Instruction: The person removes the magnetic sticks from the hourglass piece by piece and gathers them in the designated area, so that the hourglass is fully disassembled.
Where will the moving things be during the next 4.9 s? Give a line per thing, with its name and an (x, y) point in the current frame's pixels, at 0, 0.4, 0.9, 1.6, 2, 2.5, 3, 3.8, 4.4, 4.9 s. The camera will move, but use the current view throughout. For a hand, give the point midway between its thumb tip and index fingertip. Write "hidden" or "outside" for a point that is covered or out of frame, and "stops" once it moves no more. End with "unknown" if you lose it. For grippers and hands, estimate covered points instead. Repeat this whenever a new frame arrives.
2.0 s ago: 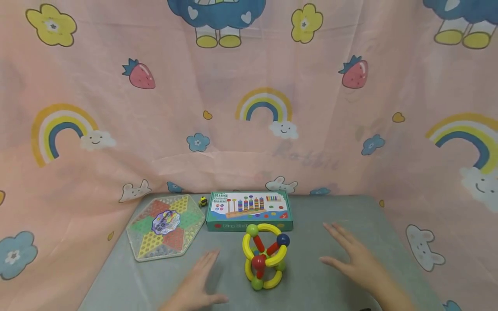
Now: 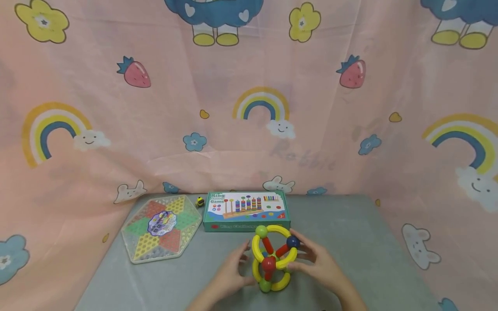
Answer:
curved yellow magnetic stick: (255, 247) (255, 247) (255, 248) (256, 248) (255, 249) (251, 251) (240, 249) (207, 250) (203, 256) (202, 256)
left hand: (262, 258) (265, 244) (268, 245) (268, 248) (268, 250) (263, 250) (254, 245) (221, 246) (216, 253) (217, 256)

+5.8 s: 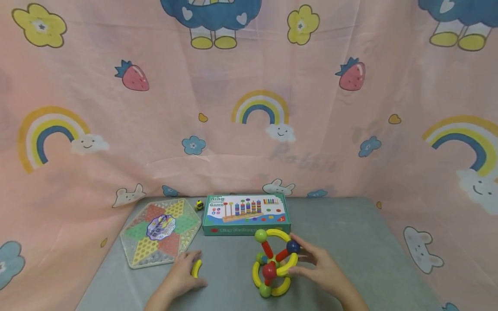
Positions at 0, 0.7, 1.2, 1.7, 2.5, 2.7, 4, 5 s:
green magnetic ball: (261, 236) (261, 236) (261, 236) (260, 236) (245, 231) (231, 228) hidden (207, 243)
left hand: (213, 265) (269, 232) (275, 237) (274, 237) (255, 227) (242, 227) (225, 235) (266, 283)

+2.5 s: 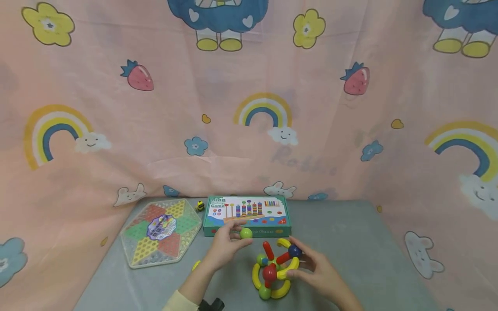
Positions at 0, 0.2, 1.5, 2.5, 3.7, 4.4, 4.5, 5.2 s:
green magnetic ball: (246, 233) (232, 230) hidden (208, 245) stops
curved yellow magnetic stick: (283, 242) (283, 242) (283, 242) (284, 241) (271, 242) stops
dark blue magnetic ball: (295, 251) (295, 251) (295, 251) (296, 251) (286, 241) stops
left hand: (256, 229) (243, 229) (226, 236) (266, 285) (254, 275) (280, 237) (282, 239) (286, 243)

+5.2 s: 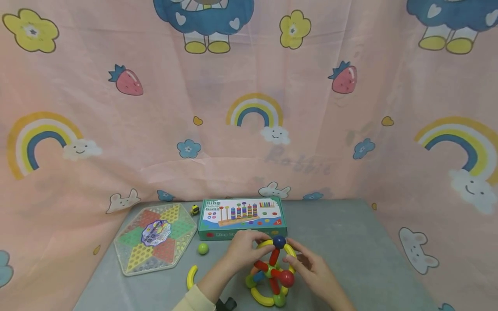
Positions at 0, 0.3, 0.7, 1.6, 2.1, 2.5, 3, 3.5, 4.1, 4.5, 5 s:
curved yellow magnetic stick: (265, 244) (265, 244) (265, 243) (235, 242) (230, 245) (219, 245) (210, 248) (204, 249) (197, 272) (195, 276) (198, 278)
left hand: (282, 244) (282, 244) (280, 244) (248, 234) (244, 244) (236, 241) (225, 244) (220, 246) (212, 272) (210, 276) (206, 280)

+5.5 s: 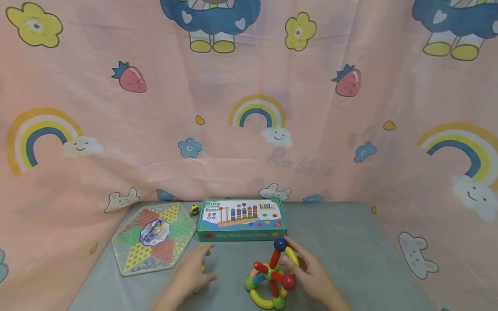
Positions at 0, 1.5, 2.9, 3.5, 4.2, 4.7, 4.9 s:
dark blue magnetic ball: (279, 244) (278, 244) (267, 239) (264, 239) (262, 241) (253, 238) (248, 238)
left hand: (225, 260) (266, 291) (268, 286) (275, 237) (277, 241) (268, 235) (263, 235)

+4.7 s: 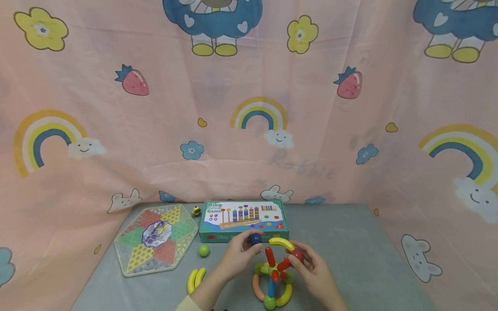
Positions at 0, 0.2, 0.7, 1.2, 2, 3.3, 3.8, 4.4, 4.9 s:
dark blue magnetic ball: (255, 239) (250, 239) (226, 238) (212, 245) (214, 250) stops
left hand: (270, 237) (265, 236) (238, 238) (224, 244) (225, 249) (269, 278) (274, 286) (275, 291) (261, 280)

